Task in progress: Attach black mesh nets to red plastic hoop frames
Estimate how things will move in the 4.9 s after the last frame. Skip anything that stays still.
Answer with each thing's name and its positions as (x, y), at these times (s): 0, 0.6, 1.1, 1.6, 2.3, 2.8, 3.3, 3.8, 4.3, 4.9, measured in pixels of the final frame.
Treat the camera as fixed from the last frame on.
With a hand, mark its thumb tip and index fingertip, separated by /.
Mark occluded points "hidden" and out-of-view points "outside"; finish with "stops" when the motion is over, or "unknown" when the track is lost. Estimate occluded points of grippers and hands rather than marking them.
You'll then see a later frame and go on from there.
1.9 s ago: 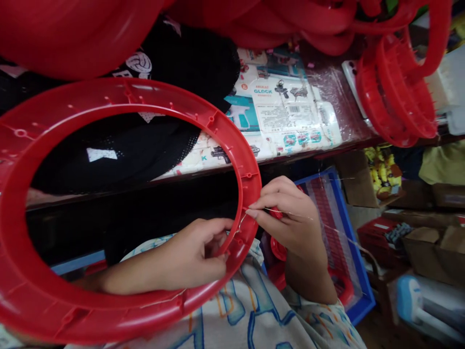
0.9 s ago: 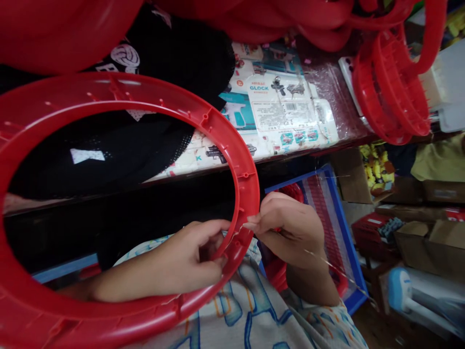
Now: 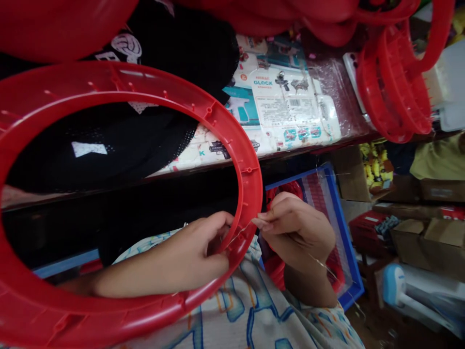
large red plastic hoop frame: (116, 200) (118, 200) (115, 199) (116, 200) (114, 201) (115, 202) (115, 203) (119, 204) (113, 209) (113, 210)
thin copper LED wire: (269, 226) (260, 238) (264, 242) (260, 234) (260, 232) (263, 210) (268, 198) (268, 199) (270, 197) (268, 174)
left hand: (227, 255)/(243, 233) (229, 251)/(241, 238) (228, 252)/(243, 235) (227, 251)/(241, 236) (224, 251)/(241, 236) (222, 253)/(242, 237) (223, 254)/(242, 233) (238, 228)/(244, 220) (244, 209)/(250, 191) (245, 216)/(247, 195)
right hand: (255, 220)/(267, 235) (249, 230)/(243, 229) (252, 232)/(244, 231) (243, 232)/(237, 227) (245, 220)/(241, 222) (246, 205)/(247, 208) (244, 193)/(242, 195) (245, 193)/(244, 195) (244, 194)/(241, 193) (239, 176)/(238, 179)

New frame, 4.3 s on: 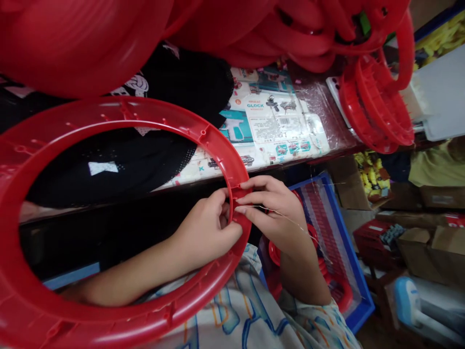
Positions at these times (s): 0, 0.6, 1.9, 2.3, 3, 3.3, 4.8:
large red plastic hoop frame: (118, 221) (118, 223) (100, 221) (98, 225) (90, 225) (84, 226) (62, 224)
thin copper LED wire: (262, 207) (259, 186) (244, 177) (248, 189) (252, 197) (236, 171) (222, 177)
left hand: (238, 220)/(244, 202) (240, 226)/(241, 205) (229, 204)/(228, 192) (229, 206)/(233, 186) (222, 210)/(228, 194) (222, 213)/(230, 197) (212, 213)/(216, 214)
right hand: (238, 205)/(235, 204) (232, 188)/(231, 191) (220, 182)/(219, 188) (223, 190)/(220, 193) (218, 195)/(219, 194) (204, 174)/(206, 172) (191, 181)/(195, 184)

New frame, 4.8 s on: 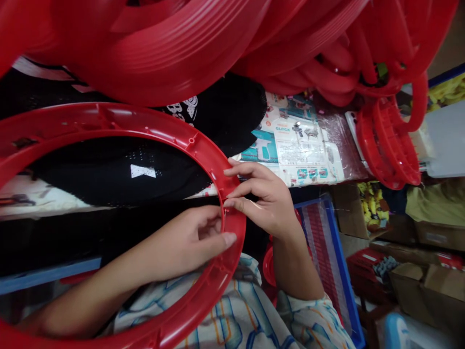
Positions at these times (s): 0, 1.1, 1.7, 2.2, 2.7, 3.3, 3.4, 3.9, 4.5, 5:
large red plastic hoop frame: (105, 231) (98, 231) (95, 234) (89, 238) (82, 244) (79, 245) (79, 245) (81, 247) (67, 252) (63, 255)
thin copper LED wire: (251, 199) (247, 230) (238, 190) (246, 195) (255, 194) (252, 192) (246, 189) (233, 182) (226, 174) (214, 130)
left hand: (237, 233)/(238, 232) (233, 226)/(238, 221) (223, 228)/(228, 228) (229, 205)/(232, 210) (224, 207)/(229, 215) (215, 211)/(210, 220) (215, 213)/(211, 221) (218, 220)/(214, 231) (213, 208)/(204, 225) (214, 223)/(202, 242)
right hand: (224, 199)/(227, 202) (224, 210)/(224, 215) (215, 190)/(214, 192) (220, 189)/(217, 190) (216, 196)/(216, 194) (215, 194)/(218, 194) (214, 192)/(218, 188) (209, 186)/(209, 188) (206, 188)/(207, 188) (197, 188)/(202, 190)

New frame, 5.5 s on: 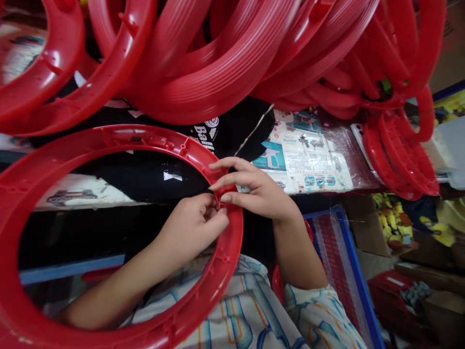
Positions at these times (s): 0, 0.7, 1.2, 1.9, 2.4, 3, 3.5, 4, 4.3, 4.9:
large red plastic hoop frame: (115, 238) (115, 233) (110, 234) (108, 235) (122, 231) (125, 226) (120, 235) (101, 262) (102, 266) (113, 252)
thin copper LED wire: (238, 150) (242, 181) (224, 214) (219, 211) (183, 190) (199, 199) (218, 226) (214, 244) (213, 251) (216, 253)
left hand: (224, 210)/(221, 215) (229, 223)/(225, 228) (227, 227)/(221, 232) (231, 221)/(217, 238) (226, 224)/(224, 238) (227, 226)/(221, 239) (225, 244)/(217, 249) (214, 259)/(217, 263) (217, 266)/(213, 266) (216, 270)/(209, 272)
right hand: (218, 198)/(212, 192) (220, 202)/(223, 206) (225, 206)/(224, 212) (221, 204)/(229, 210) (223, 209)/(238, 217) (226, 210)/(229, 218) (224, 208)/(207, 206) (226, 251)/(223, 245) (225, 254)/(221, 249) (218, 245)/(241, 253)

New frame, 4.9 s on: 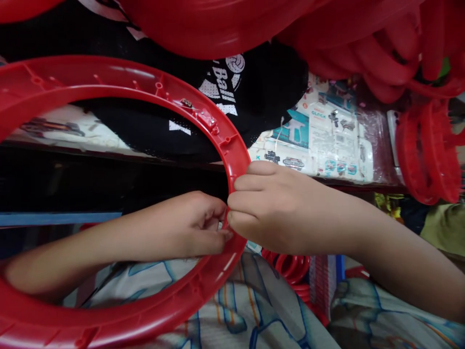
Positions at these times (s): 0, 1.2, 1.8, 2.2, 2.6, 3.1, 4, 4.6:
large red plastic hoop frame: (109, 202) (105, 194) (110, 195) (115, 192) (122, 190) (125, 190) (132, 187) (130, 191)
thin copper LED wire: (225, 223) (224, 220) (222, 217) (222, 215) (220, 215) (221, 216) (223, 213) (226, 201)
left hand: (223, 241)/(214, 242) (227, 230)/(218, 237) (224, 231)/(224, 238) (224, 229)/(219, 238) (222, 228)/(210, 236) (225, 227)/(219, 240) (223, 228)/(217, 238) (223, 226)/(221, 234)
right hand: (232, 214)/(255, 227) (234, 210)/(249, 222) (243, 208)/(241, 218) (238, 213)/(243, 221) (228, 210)/(235, 218) (233, 211)/(236, 218) (234, 207)/(237, 219) (248, 186)/(241, 198)

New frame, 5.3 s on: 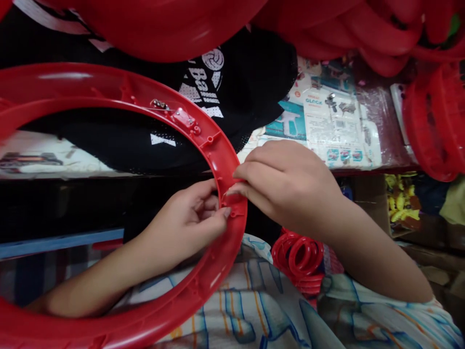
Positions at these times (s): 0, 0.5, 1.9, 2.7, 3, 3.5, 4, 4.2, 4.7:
large red plastic hoop frame: (105, 211) (97, 217) (92, 208) (74, 213) (72, 216) (59, 211) (47, 215) (46, 215) (57, 213)
thin copper LED wire: (222, 199) (215, 196) (210, 197) (205, 189) (205, 190) (207, 181) (203, 190) (205, 188) (209, 183)
left hand: (234, 212)/(240, 196) (230, 224)/(227, 217) (212, 229)/(221, 219) (216, 215)/(221, 206) (219, 220)/(217, 215) (219, 192)/(227, 186) (218, 205)/(227, 185) (220, 202)/(220, 193) (214, 201)/(232, 183)
right hand: (234, 178)/(241, 181) (224, 167)/(224, 180) (215, 171)/(218, 188) (216, 163)/(214, 177) (210, 160)/(212, 171) (212, 170)/(224, 180) (210, 196)/(219, 209) (198, 187)/(214, 207) (219, 183)/(215, 184)

